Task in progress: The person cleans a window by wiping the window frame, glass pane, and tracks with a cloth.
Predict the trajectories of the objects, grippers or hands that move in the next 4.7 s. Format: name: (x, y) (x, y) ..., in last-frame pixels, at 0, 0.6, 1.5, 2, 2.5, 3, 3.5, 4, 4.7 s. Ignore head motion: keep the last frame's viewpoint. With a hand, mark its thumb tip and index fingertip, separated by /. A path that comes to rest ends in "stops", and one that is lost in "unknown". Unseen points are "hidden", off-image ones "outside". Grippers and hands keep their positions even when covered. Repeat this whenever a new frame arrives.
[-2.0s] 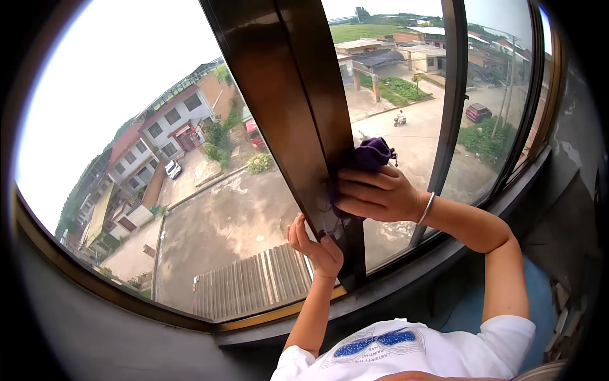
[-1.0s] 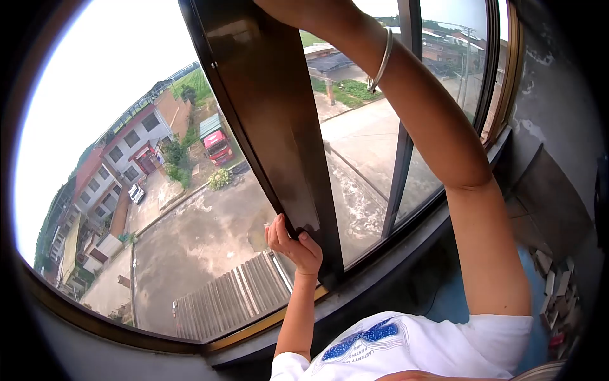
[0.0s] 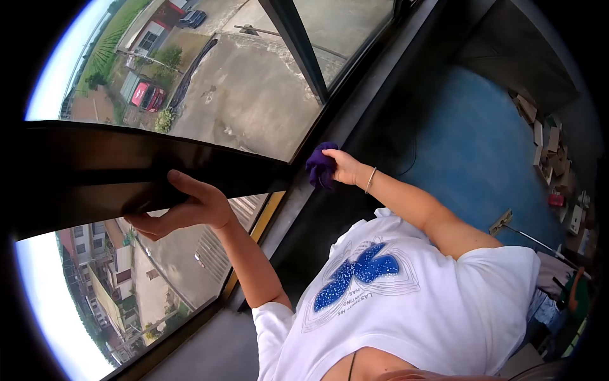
purple cloth: (322, 166) (321, 135) (332, 167) (418, 149) (392, 108) (349, 83) (380, 44) (414, 25) (449, 14)
dark-framed sliding window pane: (224, 81) (224, 75) (227, 95) (273, 74) stops
left hand: (170, 169)/(126, 210) (172, 172)/(140, 203) (168, 191)/(142, 219) (355, 152)/(342, 132) (387, 101)/(382, 99) (342, 79)/(342, 77) (374, 39)/(374, 39) (409, 18)/(412, 22) (446, 9)/(446, 12)
right hand: (324, 148)/(315, 154) (323, 120)/(319, 122) (331, 159)/(329, 160) (424, 142)/(416, 141) (464, 115)/(457, 117) (501, 123)/(497, 122) (489, 83)/(486, 83) (491, 75)/(487, 76) (504, 38)/(501, 39)

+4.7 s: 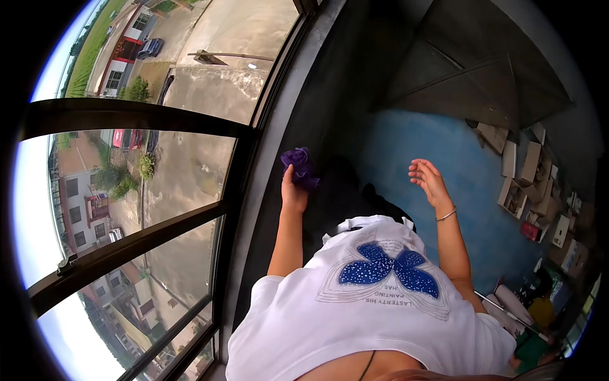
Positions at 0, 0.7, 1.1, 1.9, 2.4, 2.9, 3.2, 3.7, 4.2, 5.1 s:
purple cloth: (301, 168) (339, 81) (306, 36) (277, 47) (282, 36) (272, 40) (280, 43) (297, 32) (266, 63) (255, 109)
dark-framed sliding window pane with latch: (143, 181) (134, 184) (144, 165) (153, 124) stops
left hand: (290, 165)/(299, 159) (196, 75)/(189, 64) (116, 83)/(84, 107) (276, 104)/(266, 102) (276, 97)/(265, 96) (290, 99)/(281, 100) (288, 96)/(280, 97) (293, 98)/(288, 101) (294, 104)/(291, 106) (306, 109)/(303, 112)
right hand: (420, 163)/(413, 163) (337, 66)/(331, 73) (296, 27)/(304, 23) (264, 41)/(264, 39) (291, 38)/(283, 36) (267, 35)/(262, 34) (286, 41)/(279, 43) (291, 33)/(294, 33) (277, 71)/(259, 70) (258, 111)/(242, 112)

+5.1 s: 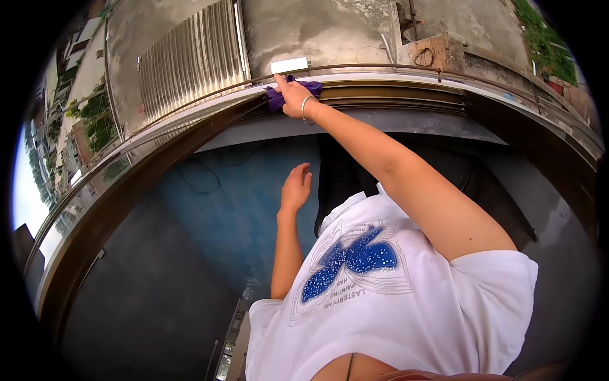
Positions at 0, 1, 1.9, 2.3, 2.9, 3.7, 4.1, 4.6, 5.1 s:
purple cloth: (288, 94) (461, 92) (427, 98) (286, 104) (315, 134) (244, 172) (223, 142) (237, 138) (333, 168)
left hand: (309, 174)/(307, 165) (309, 172)/(307, 162) (309, 184)/(307, 176) (299, 191)/(297, 183) (300, 158)/(288, 138) (215, 167)/(226, 158) (203, 142)/(206, 136) (250, 136)/(240, 126) (304, 163)/(318, 156)
right hand: (286, 103)/(276, 77) (445, 91)/(444, 81) (420, 109)/(416, 94) (294, 116)/(282, 104) (307, 124)/(308, 116) (290, 176)/(293, 164) (327, 187)/(329, 181) (351, 193)/(353, 188) (340, 182)/(351, 164)

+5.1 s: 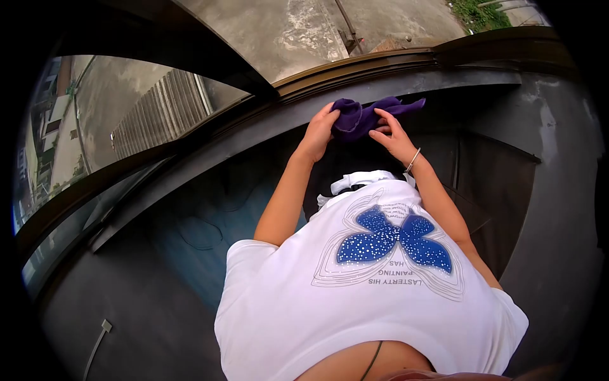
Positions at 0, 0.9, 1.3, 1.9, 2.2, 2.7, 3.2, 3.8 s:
purple cloth: (364, 116) (412, 105) (432, 77) (410, 67) (402, 72) (423, 49) (414, 71) (411, 66)
dark-framed sliding window pane with latch: (138, 110) (138, 102) (208, 61) outside stops
left hand: (339, 110)/(349, 104) (262, 56)/(274, 44) outside outside/(183, 2) outside/(184, 4) outside/(176, 4) (186, 3)/(196, 8) (340, 134)/(337, 122)
right hand: (372, 133)/(374, 116) (431, 99)/(425, 99) (434, 71)/(439, 68) (390, 62)/(390, 58) (408, 56)/(404, 49) (419, 59)/(419, 54) (418, 51)/(417, 49) (420, 48)/(421, 47)

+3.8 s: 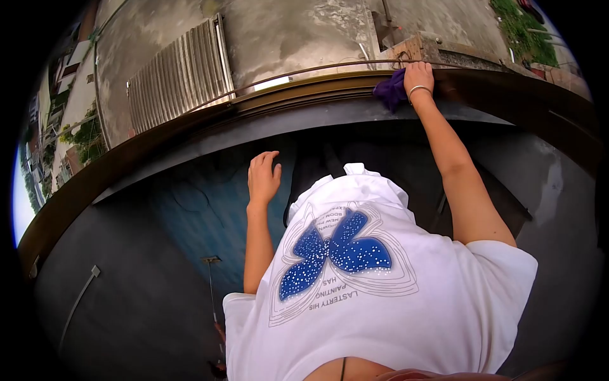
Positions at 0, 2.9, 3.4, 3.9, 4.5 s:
purple cloth: (392, 90) hidden hidden (415, 74) (446, 60)

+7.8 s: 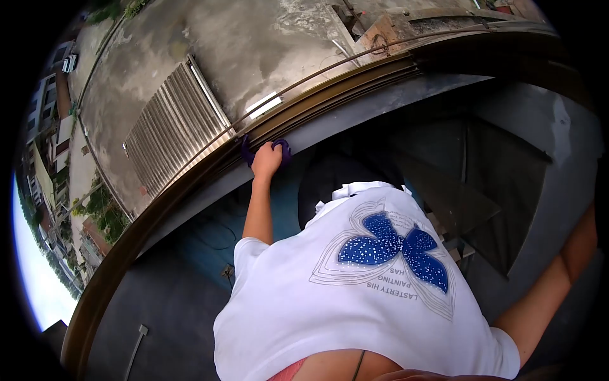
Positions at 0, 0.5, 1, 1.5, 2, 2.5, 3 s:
purple cloth: hidden hidden (371, 78) (377, 66) (389, 77) (368, 73) (361, 70)

